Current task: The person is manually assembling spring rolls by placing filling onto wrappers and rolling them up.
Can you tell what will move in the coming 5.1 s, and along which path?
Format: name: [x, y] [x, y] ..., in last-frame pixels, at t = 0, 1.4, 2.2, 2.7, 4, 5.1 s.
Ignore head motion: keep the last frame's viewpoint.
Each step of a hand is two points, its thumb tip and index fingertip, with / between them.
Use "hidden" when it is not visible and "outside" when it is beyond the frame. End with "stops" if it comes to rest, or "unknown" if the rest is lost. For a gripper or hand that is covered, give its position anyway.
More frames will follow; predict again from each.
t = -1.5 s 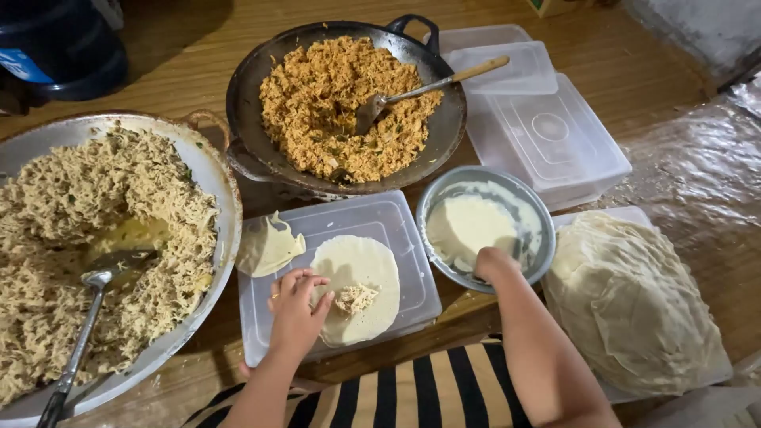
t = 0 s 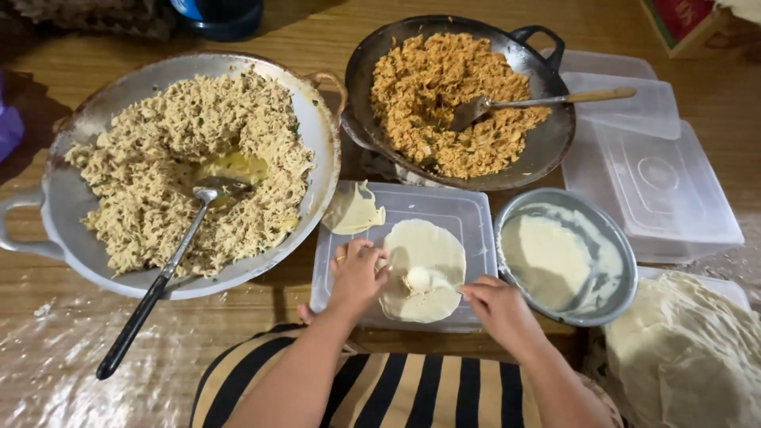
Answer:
spring roll wrapper with filling: [422, 271] [419, 270] [407, 279] [402, 284] [422, 255] [420, 254]
small metal spoon: [438, 283] [547, 293] stops
left hand: [388, 270]/[384, 260] [405, 277]/[405, 275] [394, 275]/[394, 270] [372, 273]/[373, 270] [399, 278]/[399, 271] [370, 295]/[381, 280]
right hand: [469, 300]/[459, 297] [422, 268]/[415, 275] [382, 235]/[378, 227] [325, 220]/[315, 216] [442, 272]/[432, 268] [429, 292]/[413, 274]

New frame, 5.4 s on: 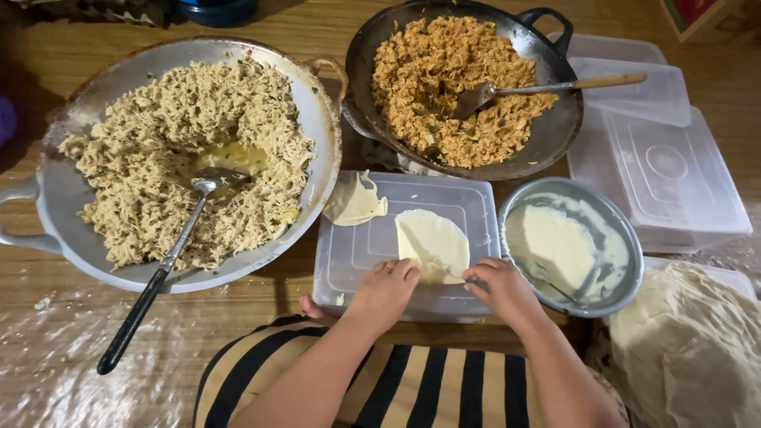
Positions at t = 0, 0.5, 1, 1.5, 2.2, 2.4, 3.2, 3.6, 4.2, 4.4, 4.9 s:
torn wrapper scrap: [354, 200] [354, 200] [354, 200] [359, 194] [396, 235] [391, 257] [400, 249] [399, 246] [400, 248] [400, 248] [390, 251]
left hand: [405, 285]/[413, 277] [413, 272]/[414, 255] [435, 296]/[431, 270] [355, 232]/[352, 213] [370, 226]/[378, 237] [373, 226]/[380, 241] [390, 245]/[388, 245] [387, 241]/[384, 243] [389, 240]/[389, 240] [392, 243]/[392, 240] [382, 243]/[393, 232]
right hand: [469, 289]/[467, 281] [443, 276]/[442, 273] [451, 245]/[440, 238] [364, 208]/[364, 207] [402, 229]/[394, 233] [399, 232]/[391, 237] [392, 247]/[393, 241] [396, 243]/[395, 237] [400, 241]/[399, 237] [395, 244]/[396, 239] [395, 262]/[388, 248]

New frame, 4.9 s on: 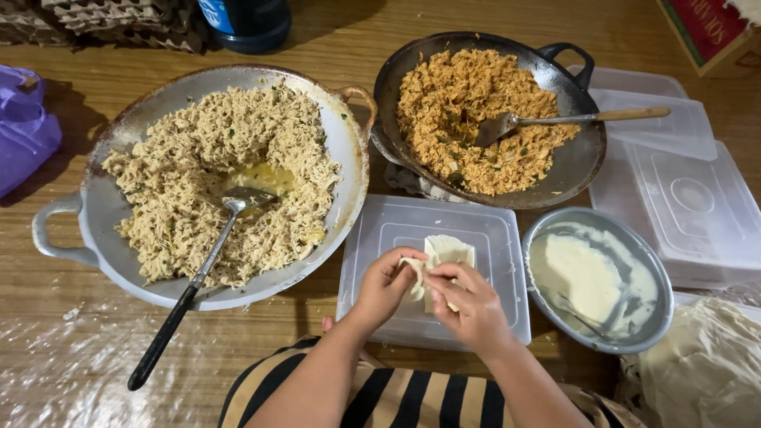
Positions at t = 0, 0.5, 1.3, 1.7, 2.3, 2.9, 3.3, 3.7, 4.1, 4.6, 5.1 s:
torn wrapper scrap: [416, 276] [424, 288] [420, 286] [397, 266] [395, 272] [427, 307] [432, 297] [437, 296] [445, 287] [408, 269] [372, 264]
small wrapper patch: hidden hidden hidden hidden hidden hidden hidden hidden hidden [509, 268] [477, 274]
left hand: [415, 269]/[427, 259] [424, 279]/[429, 266] [414, 266]/[423, 270] [411, 263]/[408, 264] [399, 244]/[406, 259] [438, 282]/[440, 280] [427, 264]/[431, 265] [431, 269]/[428, 268] [459, 316]/[449, 293] [404, 280]/[403, 276] [445, 287]/[445, 264]
right hand: [433, 290]/[424, 275] [435, 279]/[432, 273] [534, 281]/[531, 287] [586, 329]/[569, 333] [567, 326]/[557, 334] [433, 313]/[445, 313] [429, 303]/[432, 302] [439, 304]/[444, 303] [461, 273]/[459, 273] [514, 271]/[513, 272] [474, 287]/[476, 283]

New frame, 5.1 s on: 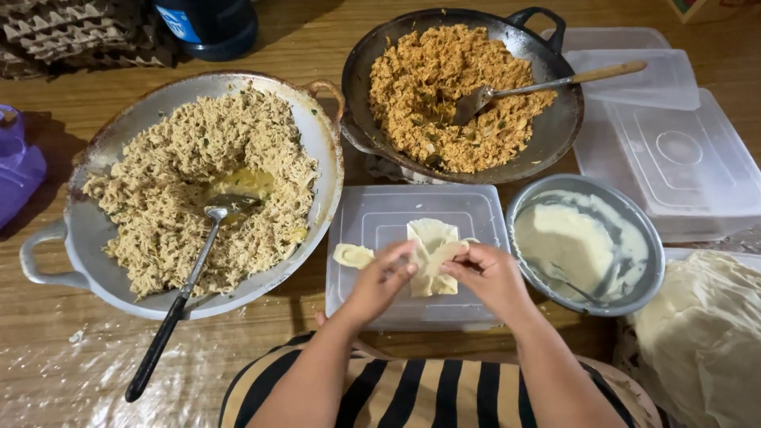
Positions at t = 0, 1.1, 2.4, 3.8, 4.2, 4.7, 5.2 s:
spring roll wrapper with filling: [433, 257] [433, 257] [432, 258] [428, 227] [435, 231] [442, 216] [440, 209]
small wrapper patch: [446, 256] [447, 271] [438, 286] hidden hidden hidden hidden
left hand: [418, 272]/[417, 249] [423, 283]/[419, 279] [423, 303]/[427, 279] [414, 244]/[416, 240] [418, 243]/[418, 230] [424, 232]/[426, 219] [396, 194]/[456, 197]
right hand: [444, 269]/[446, 264] [459, 277]/[466, 270] [445, 301]/[440, 281] [445, 250]/[437, 235] [454, 247]/[452, 238] [452, 233]/[448, 217] [454, 253]/[453, 193]

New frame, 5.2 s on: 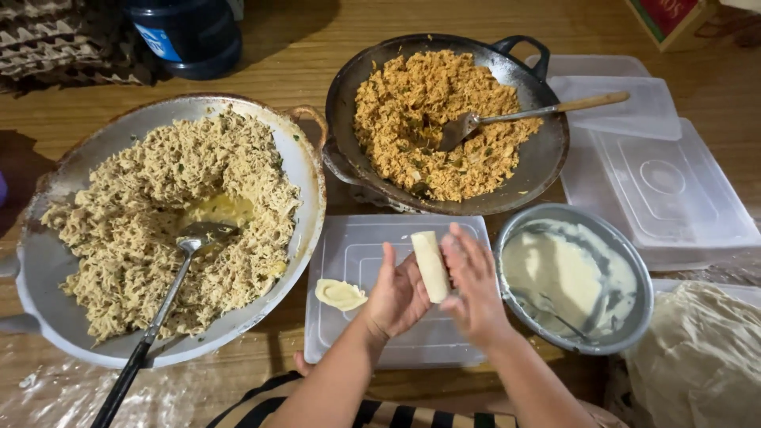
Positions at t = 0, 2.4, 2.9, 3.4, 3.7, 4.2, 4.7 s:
spring roll wrapper with filling: [430, 266] outside outside outside outside hidden hidden
round spring roll wrapper: hidden [759, 397] [759, 397] [733, 391] [726, 389] [697, 376] [430, 369]
right hand: [446, 307]/[444, 239] outside outside outside outside [710, 318]/[689, 317] [442, 339]/[437, 348]

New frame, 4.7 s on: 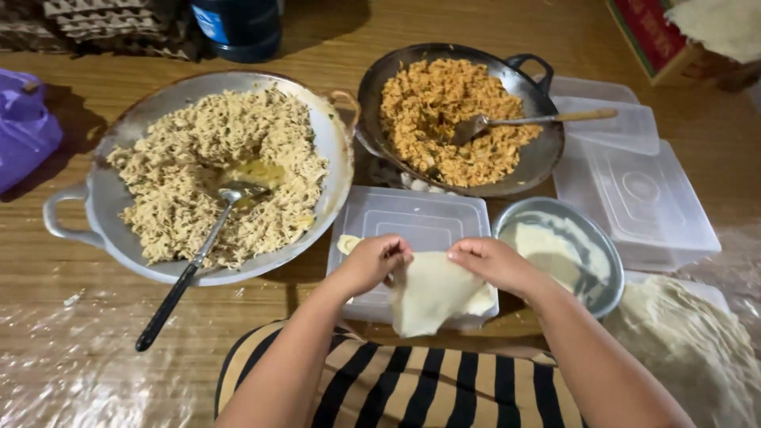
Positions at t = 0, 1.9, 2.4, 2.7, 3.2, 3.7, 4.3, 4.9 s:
round spring roll wrapper: [435, 291] [391, 245] stops
portion of shredded chicken filling: hidden hidden [227, 218] [228, 206] [290, 200] [405, 259] [385, 256] [369, 262]
right hand: [451, 254]/[446, 263] [257, 238]/[249, 225] [249, 233]/[247, 220] [248, 219]/[246, 213] [312, 204]/[314, 203] [422, 262]/[414, 259] [387, 229]/[380, 226] [280, 224]/[282, 223]

